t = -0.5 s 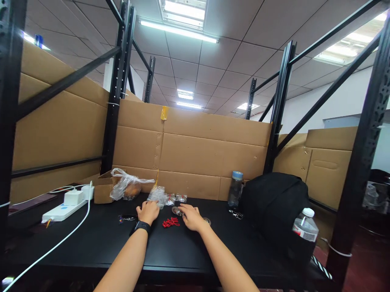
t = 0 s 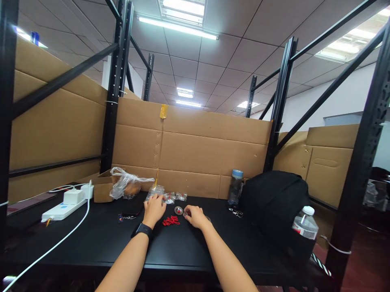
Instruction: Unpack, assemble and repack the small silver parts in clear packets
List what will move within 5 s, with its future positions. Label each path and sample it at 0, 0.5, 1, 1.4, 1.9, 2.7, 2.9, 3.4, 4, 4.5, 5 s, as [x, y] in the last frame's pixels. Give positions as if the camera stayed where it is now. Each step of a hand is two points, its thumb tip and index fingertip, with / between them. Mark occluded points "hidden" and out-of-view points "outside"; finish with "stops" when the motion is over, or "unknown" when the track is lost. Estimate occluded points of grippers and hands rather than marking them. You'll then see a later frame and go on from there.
round silver disc: hidden [187, 213] [186, 210] [185, 211] [206, 217] [205, 220] [205, 220] hidden hidden hidden hidden
round silver disc: [179, 210] [179, 210] [179, 210] [179, 210] [179, 210] [184, 215] [185, 217] [189, 220] [189, 211] stops
left hand: [163, 203]/[165, 201] [174, 210]/[177, 210] [184, 213]/[185, 213] [183, 216]/[184, 216] [171, 216]/[172, 216] [182, 216]/[188, 218] [186, 222]/[196, 226] [189, 217]/[193, 219] [190, 207]/[189, 205] [190, 210]/[187, 206] [185, 212]/[188, 212]
right hand: [186, 218]/[184, 214] [186, 219]/[187, 210] [183, 215]/[185, 207] [183, 216]/[185, 207] [206, 217]/[205, 211] [203, 216]/[203, 212] [203, 213]/[201, 207] [194, 222]/[193, 210] [186, 219]/[186, 210] [187, 213]/[188, 205] [188, 217]/[191, 206]

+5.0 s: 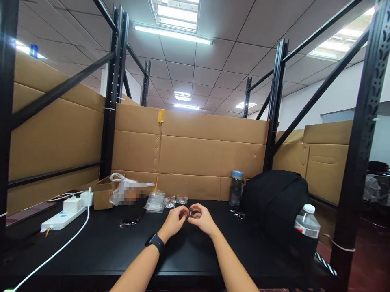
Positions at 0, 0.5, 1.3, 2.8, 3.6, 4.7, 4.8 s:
clear plastic packet: [170, 204] [170, 204] [170, 203] [195, 218] [200, 202] [156, 200] [157, 199]
round silver disc: [191, 213] [205, 221] [206, 224] [206, 224] [206, 224] hidden hidden
left hand: [185, 216]/[189, 215] [173, 221]/[177, 222] [172, 207]/[175, 203] [193, 208]/[194, 207] [194, 220]/[203, 209] [162, 208]/[163, 208] [162, 208]/[164, 207]
right hand: [188, 220]/[191, 209] [205, 228]/[205, 219] [204, 223]/[204, 218] [199, 210]/[200, 213] [204, 202]/[205, 204] [189, 217]/[191, 214] [191, 216]/[191, 215]

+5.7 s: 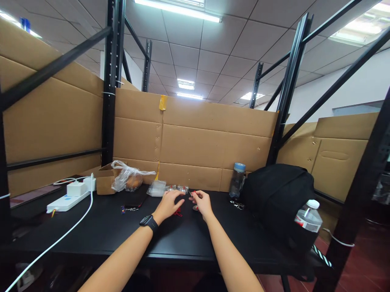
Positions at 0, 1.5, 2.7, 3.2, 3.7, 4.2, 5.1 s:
round silver disc: [193, 198] [205, 206] hidden hidden hidden hidden hidden
round silver disc: [196, 208] [196, 208] [186, 201] [187, 202] [206, 210] stops
left hand: [182, 199]/[184, 196] [173, 206]/[175, 208] [187, 203]/[188, 202] [185, 202]/[185, 205] [173, 206]/[174, 207] [176, 202]/[176, 203] [173, 186]/[174, 186]
right hand: [192, 192]/[192, 196] [202, 214]/[202, 204] [189, 203]/[189, 199] [186, 207]/[187, 199] [205, 217]/[205, 208] [204, 214]/[205, 208] [204, 206]/[204, 204]

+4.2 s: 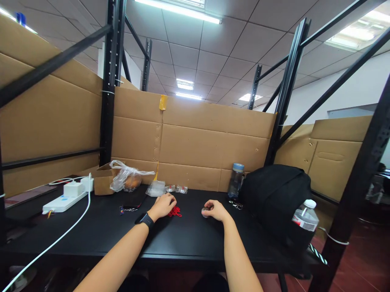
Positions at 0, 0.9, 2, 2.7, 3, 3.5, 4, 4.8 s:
clear plastic packet: [171, 188] [173, 191] [192, 201] [196, 191] [192, 188] [157, 191] [160, 186] [160, 188]
round silver disc: hidden hidden hidden [186, 190] hidden hidden hidden [190, 210]
left hand: [175, 202]/[175, 203] [173, 187]/[173, 187] [193, 192]/[192, 196] [187, 196]/[190, 188] [189, 203]/[194, 199] [153, 200]/[157, 199] [157, 196]/[162, 192] [163, 198]/[164, 195]
right hand: [204, 215]/[205, 208] [203, 207]/[203, 204] [200, 205]/[200, 199] [202, 194]/[201, 196] [194, 196]/[194, 198] [193, 201]/[192, 203] [193, 210]/[192, 205] [188, 216]/[190, 210]

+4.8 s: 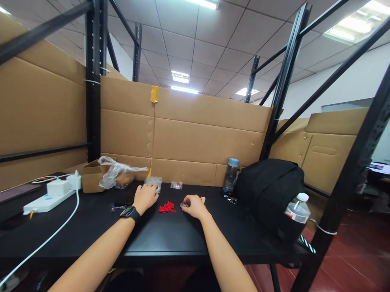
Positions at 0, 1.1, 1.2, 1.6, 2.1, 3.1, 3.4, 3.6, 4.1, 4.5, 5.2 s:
round silver disc: [184, 205] [181, 201] [184, 200] [200, 205] [199, 206] [203, 208] [203, 208] hidden hidden hidden hidden
round silver disc: [186, 203] [186, 203] [186, 203] [186, 203] [186, 203] [178, 203] [177, 200] [182, 197] [199, 204] stops
left hand: [156, 194]/[157, 191] [178, 204]/[179, 204] [178, 203]/[178, 204] [169, 204]/[169, 204] [169, 203]/[170, 203] [178, 203]/[178, 201] [178, 201]/[178, 194] [174, 199]/[175, 193] [168, 204]/[169, 205] [170, 196]/[171, 194] unknown
right hand: [183, 211]/[184, 205] [178, 208]/[180, 198] [181, 206]/[182, 196] [201, 209]/[201, 202] [198, 212]/[198, 203] [176, 208]/[177, 201] [174, 207]/[175, 196] [180, 203]/[181, 191] [198, 209]/[198, 202] [198, 207]/[199, 203] [175, 195]/[175, 187]

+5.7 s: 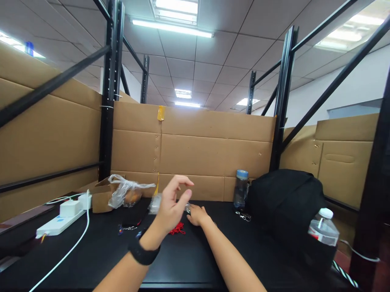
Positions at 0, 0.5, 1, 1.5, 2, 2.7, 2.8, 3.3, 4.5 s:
clear plastic packet: [188, 208] [194, 209] [200, 204] [199, 205] [198, 205] [191, 202] [190, 204] [190, 201] [159, 201]
left hand: [189, 188]/[192, 185] [182, 213]/[186, 212] [183, 216]/[187, 214] [182, 216]/[186, 215] [183, 216]/[187, 212] [189, 212]/[189, 200] [192, 220]/[192, 204] [186, 214]/[192, 214] [185, 212]/[186, 206]
right hand: [188, 215]/[186, 206] [199, 208]/[198, 211] [204, 200]/[201, 202] [203, 201]/[200, 204] [201, 199]/[198, 201] [200, 195]/[196, 197] [199, 196]/[196, 198] [191, 206]/[193, 196] [188, 209]/[191, 200]

